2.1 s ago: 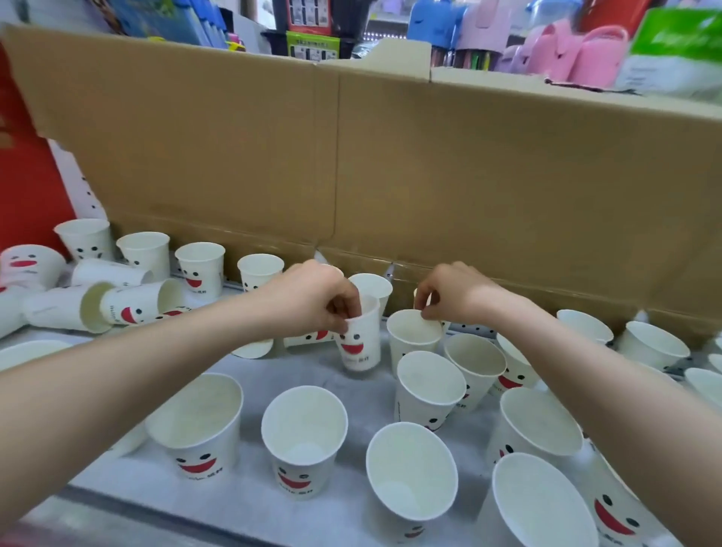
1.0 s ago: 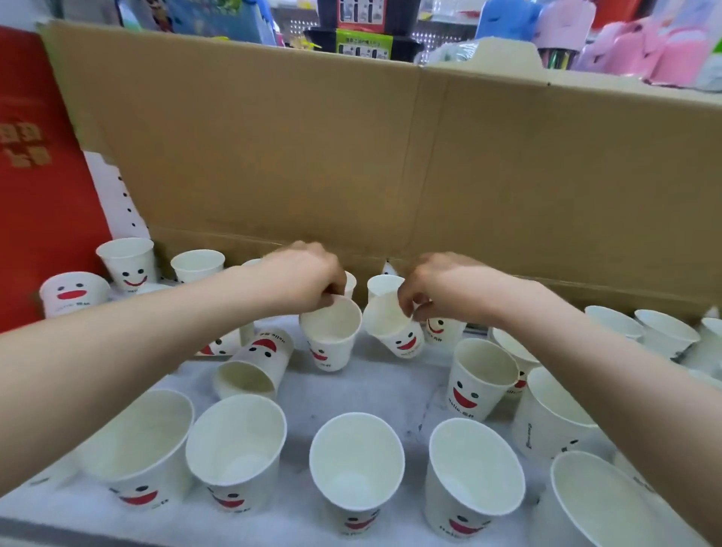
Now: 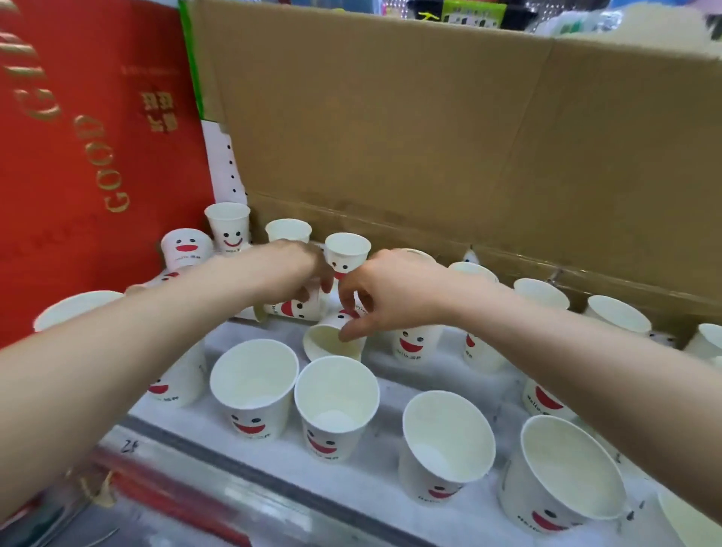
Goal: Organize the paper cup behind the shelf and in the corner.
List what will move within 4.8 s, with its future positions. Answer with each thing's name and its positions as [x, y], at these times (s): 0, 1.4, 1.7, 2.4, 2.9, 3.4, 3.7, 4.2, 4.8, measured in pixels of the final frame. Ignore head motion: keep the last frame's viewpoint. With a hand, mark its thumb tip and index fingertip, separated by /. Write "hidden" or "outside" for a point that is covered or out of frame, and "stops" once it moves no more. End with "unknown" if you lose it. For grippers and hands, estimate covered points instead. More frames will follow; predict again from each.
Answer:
smiley paper cup 4: [335, 336] [324, 323] stops
smiley paper cup 5: [296, 306] [231, 295] [233, 296] [242, 297] [278, 289] stops
smiley paper cup 6: [267, 264] [267, 264] [270, 270] [324, 279] [334, 284] stops
smiley paper cup 7: [186, 248] [186, 248] [186, 248] [186, 248] [191, 253] [197, 258] [193, 270] [223, 256] [129, 277]
smiley paper cup 8: [195, 308] [195, 308] [195, 308] [195, 308] [195, 308] [195, 308] [195, 308] [195, 308] [171, 287]
left hand: [310, 293]/[328, 290] [218, 276]/[242, 259] [218, 299]/[245, 271] [246, 295]/[255, 285] [197, 245]/[245, 238] [208, 253]/[218, 232] [208, 247]/[218, 233] [215, 252]/[229, 245] [99, 289]/[110, 282]
right hand: [336, 336]/[354, 314] [289, 248]/[261, 244] [259, 255]/[235, 252] [323, 281]/[346, 280] [323, 243]/[329, 249] [324, 233]/[320, 241] [305, 226]/[301, 233] [286, 227]/[283, 237] [155, 290]/[119, 272]

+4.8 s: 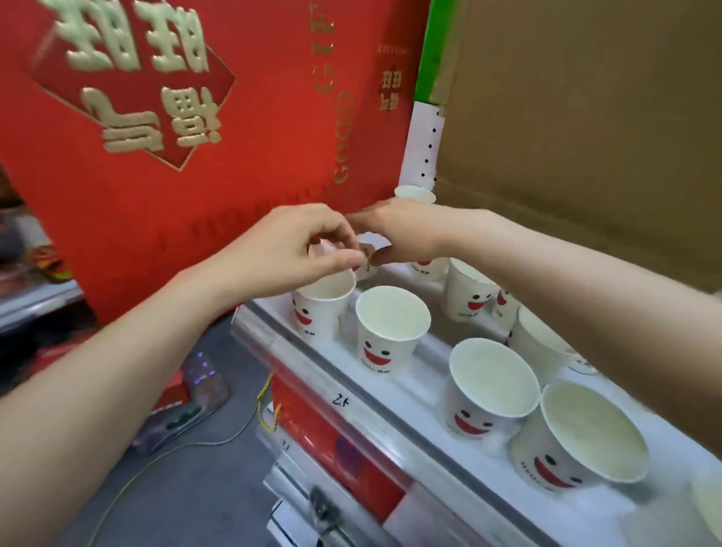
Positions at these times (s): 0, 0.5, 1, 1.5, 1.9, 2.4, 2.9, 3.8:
smiley paper cup 7: [429, 267] [429, 267] [429, 267] [428, 231] [400, 220] [398, 217] [395, 221] [392, 228]
smiley paper cup 8: [363, 259] [351, 241] [366, 244] [371, 249] [365, 251] [365, 245] [357, 248] [359, 251]
smiley paper cup 9: [323, 302] [317, 287] [318, 289] [318, 289] [318, 289] [318, 289] [319, 283] [306, 272]
left hand: [364, 256]/[359, 250] [341, 279]/[338, 258] [356, 238]/[356, 220] [389, 245]/[381, 214] [369, 243]/[381, 218] [358, 237]/[394, 209] [339, 282]/[349, 240] [373, 253]/[366, 232]
right hand: [371, 262]/[342, 239] [360, 239]/[361, 229] [414, 189]/[417, 195] [424, 247]/[425, 212] [400, 237]/[396, 208] [404, 230]/[389, 204] [381, 245]/[373, 241] [407, 226]/[406, 226]

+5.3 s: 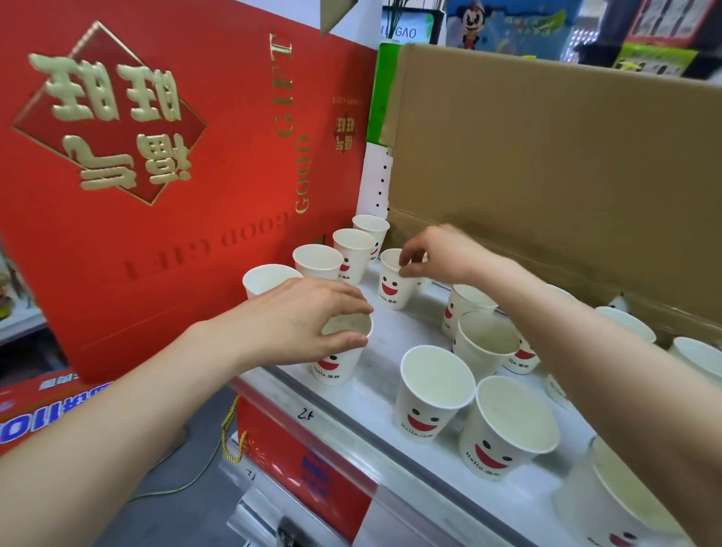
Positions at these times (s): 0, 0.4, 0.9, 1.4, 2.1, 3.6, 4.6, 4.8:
smiley paper cup 3: [521, 352] [521, 352] [521, 352] [521, 352] [521, 352] [521, 352] [480, 294] [482, 297]
smiley paper cup 4: [485, 344] [485, 344] [485, 344] [485, 344] [483, 346] [465, 331] [468, 336] [469, 338]
smiley paper cup 6: [465, 308] [462, 301] [393, 285] [382, 309] [384, 298] stops
left hand: [371, 334]/[378, 302] [374, 350]/[365, 319] [325, 345]/[330, 338] [324, 345]/[331, 335] [434, 416]/[431, 402] [447, 412]/[452, 387] [449, 329]/[459, 329] [451, 325]/[467, 321]
right hand: [401, 273]/[406, 270] [466, 307]/[480, 302] [414, 278]/[412, 280] [406, 307]/[402, 309] [487, 341]/[495, 352] [508, 337]/[478, 320] [496, 312]/[511, 313] [500, 312]/[487, 301]

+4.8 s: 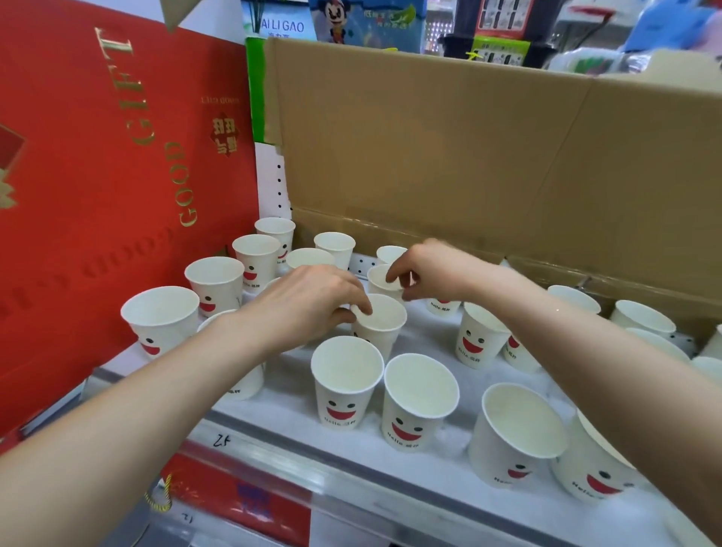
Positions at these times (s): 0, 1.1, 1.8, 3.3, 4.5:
smiley paper cup 1: [482, 334] [473, 376] [460, 352] stops
smiley paper cup 12: [417, 399] [445, 423] [440, 417] stops
left hand: [357, 315]/[372, 308] [453, 453]/[452, 430] [435, 350]/[452, 343] [492, 289]/[508, 285] [621, 351]/[610, 348]
right hand: [405, 293]/[392, 284] [497, 396]/[490, 391] [524, 343]/[499, 322] [566, 350]/[559, 334] [622, 349]/[628, 350]

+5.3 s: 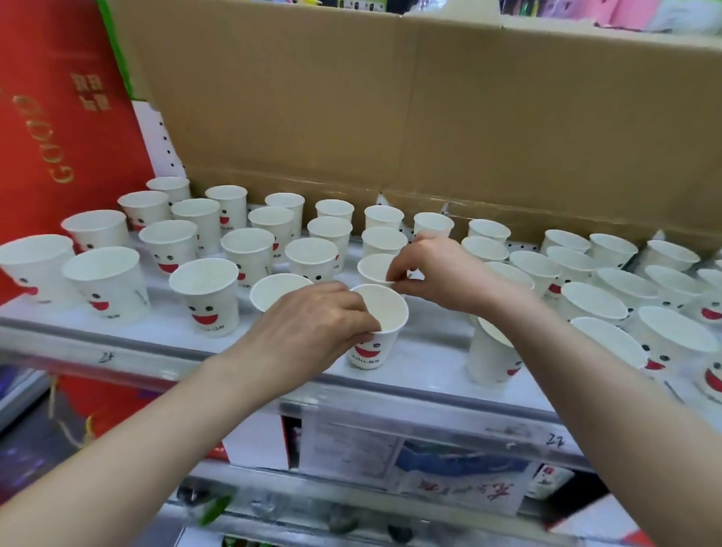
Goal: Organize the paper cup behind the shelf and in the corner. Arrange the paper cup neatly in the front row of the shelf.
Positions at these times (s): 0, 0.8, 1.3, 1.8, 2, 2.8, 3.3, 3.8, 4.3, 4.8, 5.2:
smiley paper cup 2: [378, 271] [377, 272] [396, 280] stops
smiley paper cup 14: [495, 352] [495, 352] [495, 352] [491, 339] [466, 342] [478, 346] [469, 346] [465, 351] stops
smiley paper cup 15: [499, 286] [499, 286] [499, 286] [502, 284] [478, 285] [477, 285] [472, 285] [484, 285] [471, 287] stops
smiley paper cup 17: [484, 249] [484, 249] [484, 249] [484, 249] [484, 249] [484, 249] [484, 249] [490, 260] [450, 245] stops
left hand: [367, 342]/[374, 330] [374, 339]/[374, 334] [415, 343]/[432, 309] [494, 368]/[501, 348] [476, 361]/[478, 349] [516, 361]/[503, 347] [485, 357]/[483, 354] [469, 274]/[476, 269] [458, 281]/[464, 281] [420, 209]/[434, 206] [414, 224]/[421, 223]
right hand: [391, 281]/[387, 279] [392, 285]/[388, 283] [496, 242]/[468, 237] [527, 285]/[508, 285] [489, 288]/[479, 286] [499, 290]/[487, 289] [496, 292]/[485, 290] [515, 256]/[500, 249] [468, 246]/[461, 247] [502, 227]/[485, 221] [467, 250]/[456, 249]

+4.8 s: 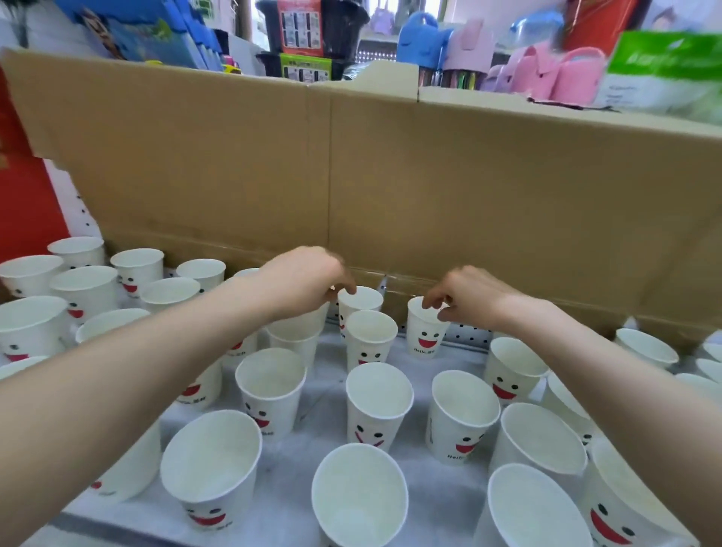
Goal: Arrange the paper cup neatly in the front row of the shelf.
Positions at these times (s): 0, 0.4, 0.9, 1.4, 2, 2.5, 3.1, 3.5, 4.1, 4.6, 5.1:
smiley paper cup 13: [211, 468] [211, 468] [211, 468] [211, 468] [211, 468] [211, 468] [211, 468] [211, 468] [195, 514] [188, 506] [158, 501]
smiley paper cup 14: [359, 497] [359, 497] [359, 497] [359, 497] [359, 497] [359, 497] [359, 497] [359, 497] [356, 511] [323, 514] outside
smiley paper cup 15: [377, 404] [377, 404] [377, 404] [377, 404] [377, 404] [379, 403] [355, 400] [355, 405] [342, 417] stops
smiley paper cup 17: [370, 338] [367, 339] [363, 341] [366, 342] [366, 342] [366, 342] [366, 342] [360, 347] [348, 361] stops
smiley paper cup 18: [359, 305] [367, 302] [376, 303] [375, 306] [383, 299] [371, 303] stops
left hand: [337, 292]/[357, 288] [341, 303]/[351, 301] [362, 310]/[372, 302] [345, 356]/[380, 354] [346, 390]/[372, 382] [349, 400]/[371, 389] [331, 403]/[343, 399] [326, 408]/[342, 407] [213, 490]/[216, 449] [191, 511]/[199, 484] outside/[334, 506]
right hand: [440, 312]/[422, 303] [396, 339]/[384, 337] [400, 339]/[372, 326] [401, 310]/[384, 298] [403, 300]/[397, 299] [381, 320]/[375, 311] [390, 307]/[375, 295] [378, 337]/[359, 331] [319, 538]/[361, 487] [296, 542]/[332, 508] [538, 501]/[529, 445]

